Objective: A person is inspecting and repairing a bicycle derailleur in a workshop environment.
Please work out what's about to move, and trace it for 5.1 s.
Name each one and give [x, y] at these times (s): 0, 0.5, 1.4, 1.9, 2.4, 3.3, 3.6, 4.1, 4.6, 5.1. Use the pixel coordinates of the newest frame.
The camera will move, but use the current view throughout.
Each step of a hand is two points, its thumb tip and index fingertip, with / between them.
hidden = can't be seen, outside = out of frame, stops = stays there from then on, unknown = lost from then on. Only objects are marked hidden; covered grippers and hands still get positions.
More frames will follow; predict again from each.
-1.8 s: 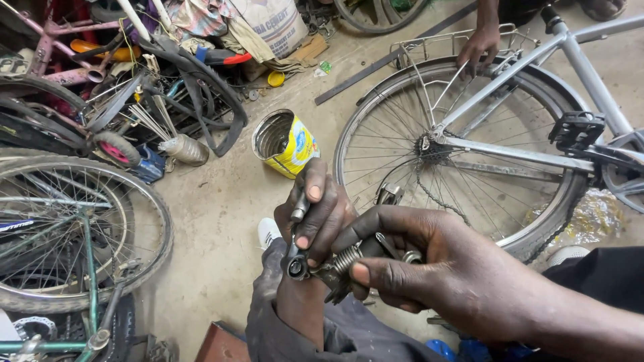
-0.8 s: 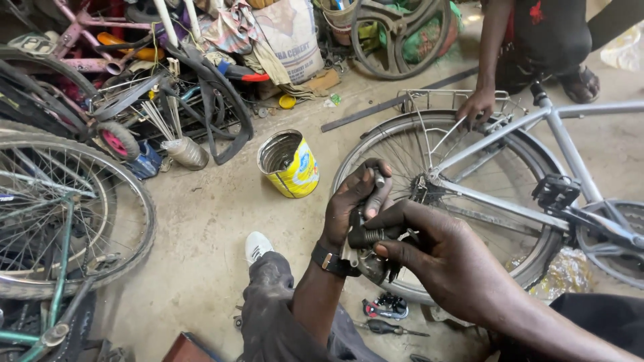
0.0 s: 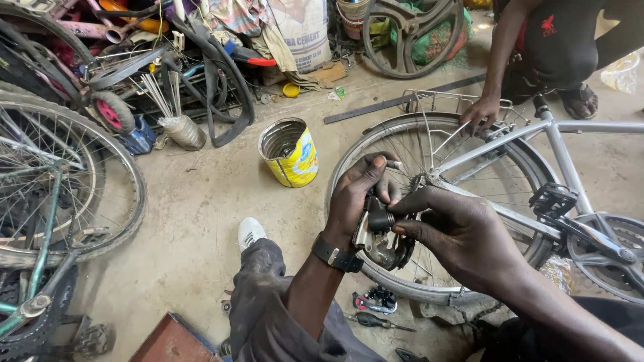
rear bicycle derailleur: [383, 237] [384, 241] [398, 244] [388, 235] [385, 232] [354, 196] [354, 195] [349, 204] [348, 215] [327, 264]
silver pivot bolt: [393, 164] [400, 168] [394, 179] [379, 171] [375, 171] [346, 159] [340, 157] [333, 154] [331, 164] [317, 214]
left hand: [378, 162]/[394, 158] [385, 166]/[397, 165] [384, 174]/[388, 173] [372, 166]/[371, 168] [370, 167]/[366, 164] [335, 161]/[337, 154] [331, 156]/[333, 149] [321, 157]/[327, 148] [319, 164]/[331, 158] [308, 203]/[320, 208]
right hand: [400, 232]/[394, 216] [403, 232]/[397, 215] [414, 225]/[411, 226] [415, 223]/[409, 213] [413, 217]/[402, 211] [358, 221]/[360, 219] [362, 220]/[359, 225] [363, 224]/[351, 207] [385, 193]/[366, 185] [367, 216]/[367, 221]

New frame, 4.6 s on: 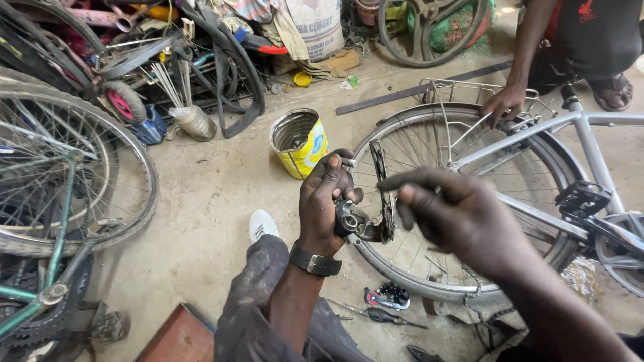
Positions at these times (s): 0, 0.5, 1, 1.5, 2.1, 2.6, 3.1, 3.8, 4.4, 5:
rear bicycle derailleur: [364, 215] [342, 264] [311, 239] [277, 216] [280, 215] [330, 228] [399, 251] [411, 210] [416, 184] [440, 192]
silver pivot bolt: [347, 162] [332, 213] [306, 196] [276, 183] [278, 179] [331, 179] [409, 199] hidden hidden hidden
left hand: [335, 162]/[347, 155] [323, 202]/[336, 206] [293, 190]/[309, 192] [261, 176]/[282, 179] [263, 174]/[283, 178] [316, 177]/[326, 181] [399, 189]/[404, 200] [386, 157]/[399, 171] [403, 156]/[404, 158] [430, 190]/[427, 179]
right hand: [405, 194]/[385, 185] [382, 214]/[382, 219] [361, 258]/[361, 263] [336, 243]/[337, 246] [347, 225]/[348, 228] [364, 157]/[352, 162] [413, 209]/[406, 185] [441, 215]/[421, 188] [430, 196]/[431, 170] [459, 190]/[446, 160]

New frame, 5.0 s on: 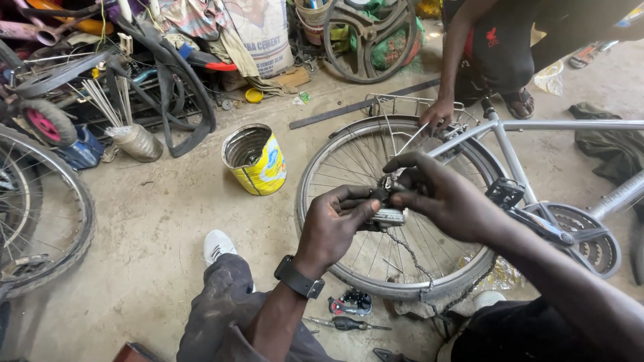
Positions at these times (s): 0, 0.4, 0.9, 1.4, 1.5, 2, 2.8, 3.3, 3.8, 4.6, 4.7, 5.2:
rear bicycle derailleur: [384, 206] [369, 213] [371, 216] [373, 203] [374, 204] [387, 216] [359, 199] [359, 189] [306, 208] [312, 213] [312, 213] [315, 217]
silver pivot bolt: hidden [389, 190] hidden hidden hidden hidden [376, 208] [383, 198] hidden hidden hidden hidden
dark hex key: hidden [430, 205] hidden hidden hidden hidden hidden hidden [415, 213] [424, 214] [427, 216] [425, 221]
left hand: [375, 205]/[372, 193] [364, 199]/[363, 194] [368, 202]/[366, 195] [368, 204]/[364, 189] [368, 205]/[365, 190] [377, 223]/[374, 200] [375, 224]/[365, 181] [375, 223]/[331, 176] [335, 208]/[346, 197] [346, 207]/[348, 199] [347, 208]/[348, 200] [348, 198]/[345, 206]
right hand: [401, 203]/[387, 174] [404, 198]/[388, 189] [387, 210]/[387, 205] [381, 214]/[389, 206] [382, 211]/[391, 205] [387, 221]/[379, 195] [378, 232]/[376, 207] [382, 211]/[378, 193] [402, 217]/[373, 178] [407, 190]/[387, 177] [405, 189]/[387, 173] [397, 195]/[383, 188]

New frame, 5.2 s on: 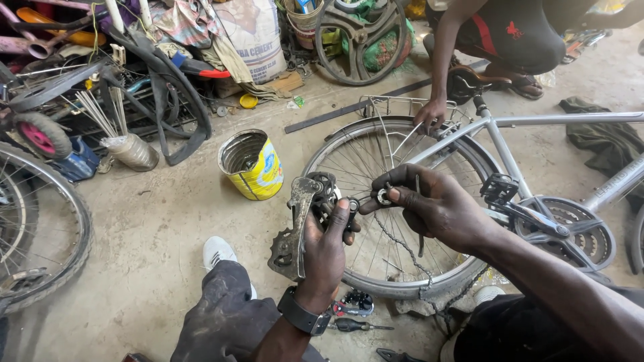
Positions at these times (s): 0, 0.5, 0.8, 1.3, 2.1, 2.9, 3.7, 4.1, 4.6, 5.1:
rear bicycle derailleur: [312, 216] [311, 217] [312, 218] [316, 219] [326, 219] [321, 216] [327, 235] [316, 226] [284, 225] [220, 232]
dark hex key: [420, 216] [418, 220] [417, 222] [415, 221] hidden [415, 228] [417, 228] [415, 232] [381, 225] hidden
small metal stop plate: [384, 196] [372, 205] [367, 210] [364, 205] [371, 212] [367, 218] [371, 221] [364, 219] [328, 216] [256, 213]
left hand: [343, 197]/[341, 204] [345, 198]/[337, 207] [343, 201]/[339, 210] [350, 201]/[345, 206] [363, 208]/[358, 213] [360, 218]/[351, 205] [362, 225]/[350, 196] [354, 210]/[365, 216] [319, 217]/[316, 200] [249, 216]/[252, 213]
right hand: [391, 191]/[378, 185] [381, 204]/[373, 189] [379, 214]/[372, 191] [376, 215]/[367, 194] [382, 216]/[363, 203] [380, 220]/[364, 204] [379, 226]/[367, 210] [378, 223]/[367, 210] [340, 221]/[349, 220] [307, 293]/[308, 293]

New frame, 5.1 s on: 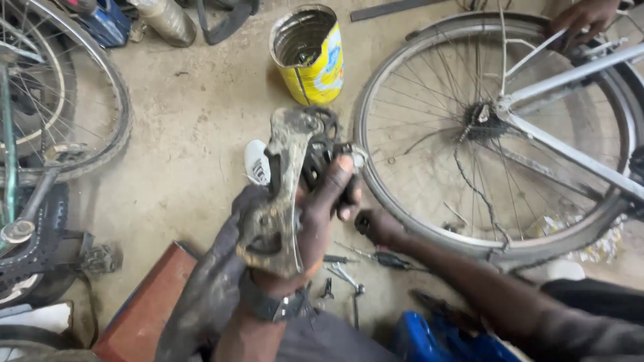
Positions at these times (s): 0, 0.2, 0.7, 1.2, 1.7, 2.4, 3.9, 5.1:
rear bicycle derailleur: [294, 181] [269, 179] [245, 181] [258, 162] [300, 165] [307, 158] [320, 165] [335, 164]
dark hex key: hidden hidden hidden [391, 179] [402, 187] [422, 189] hidden hidden
small metal stop plate: [353, 157] [332, 147] [311, 148] [322, 132] [358, 136] [356, 133] [380, 140] [393, 154]
left hand: [343, 162]/[346, 155] [320, 154]/[336, 166] [292, 152]/[314, 145] [305, 138]/[321, 135] [350, 147]/[357, 142] [346, 138]/[353, 138] [367, 146]/[378, 148] [380, 160]/[368, 161]
right hand: [361, 230]/[360, 228] [357, 238]/[352, 224] [352, 223]/[352, 227] [376, 143]/[375, 130] [377, 152]/[369, 140] [398, 140]/[393, 130] [401, 164]/[402, 154] [409, 163]/[413, 152]

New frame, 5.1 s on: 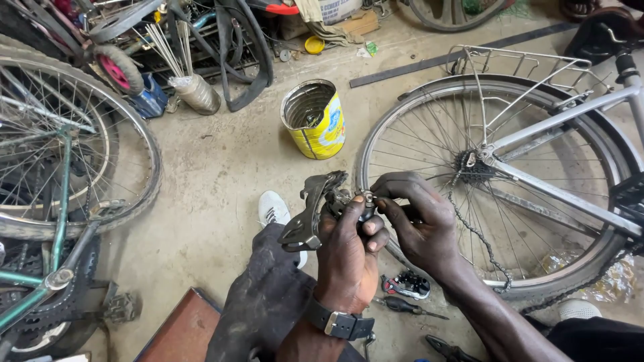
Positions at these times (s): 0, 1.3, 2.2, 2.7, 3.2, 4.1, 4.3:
rear bicycle derailleur: [322, 208] [334, 219] [339, 223] [330, 211] [341, 222] [315, 227] [314, 228]
dark hex key: hidden hidden hidden [422, 247] [435, 234] hidden hidden
small metal stop plate: [366, 198] [376, 198] [378, 200] [383, 198] [402, 203] hidden hidden
left hand: [357, 204]/[350, 205] [364, 203]/[379, 208] [369, 202]/[385, 210] [371, 204]/[372, 198] [389, 207]/[390, 211] [328, 276]/[380, 186] [327, 277]/[379, 190]
right hand: [378, 204]/[378, 195] [394, 214]/[388, 210] [393, 214]/[394, 213] [394, 218]/[402, 209] [447, 193]/[450, 188] [419, 266]/[397, 278] [417, 263]/[394, 275]

